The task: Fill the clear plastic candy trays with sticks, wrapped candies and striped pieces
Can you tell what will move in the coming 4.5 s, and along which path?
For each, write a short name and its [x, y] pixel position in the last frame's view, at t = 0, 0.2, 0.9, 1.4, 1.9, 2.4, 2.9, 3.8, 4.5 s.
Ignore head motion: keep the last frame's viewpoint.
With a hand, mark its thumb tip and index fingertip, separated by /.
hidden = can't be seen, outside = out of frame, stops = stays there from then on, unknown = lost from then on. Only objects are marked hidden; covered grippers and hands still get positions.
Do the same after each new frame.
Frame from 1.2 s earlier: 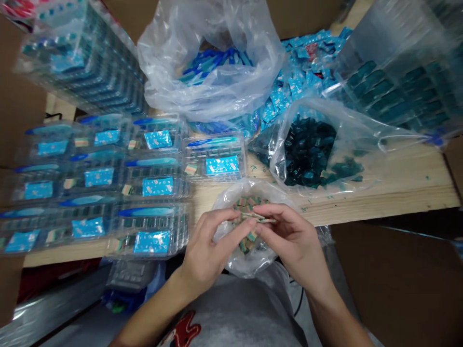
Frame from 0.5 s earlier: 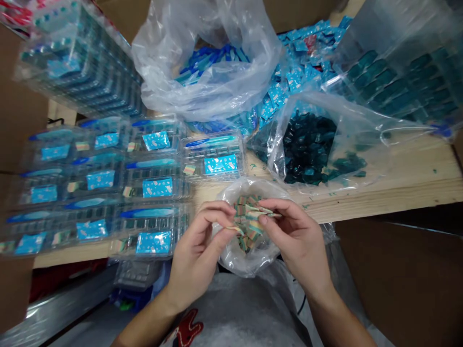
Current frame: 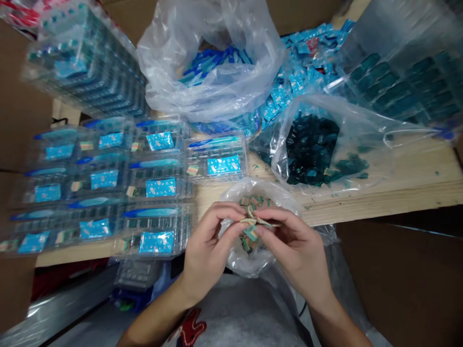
bunch of green and tan striped pieces: [251, 225] [249, 227] [250, 227] [252, 233] [247, 227] [242, 228] [245, 226] [247, 233] [247, 233]
left hand: [243, 220]/[245, 223] [241, 218]/[242, 221] [245, 225]/[252, 223] [242, 230]/[249, 231] [243, 230]/[250, 222] [232, 226]/[241, 222] [236, 224]/[240, 219] [243, 229]/[242, 221] [242, 229]/[243, 225]
right hand: [255, 227]/[255, 216] [252, 228]/[253, 221] [248, 229]/[252, 220] [252, 219]/[250, 212] [254, 214]/[254, 208] [251, 224]/[242, 222] [261, 229]/[253, 195] [258, 237]/[246, 227] [252, 243]/[250, 238]

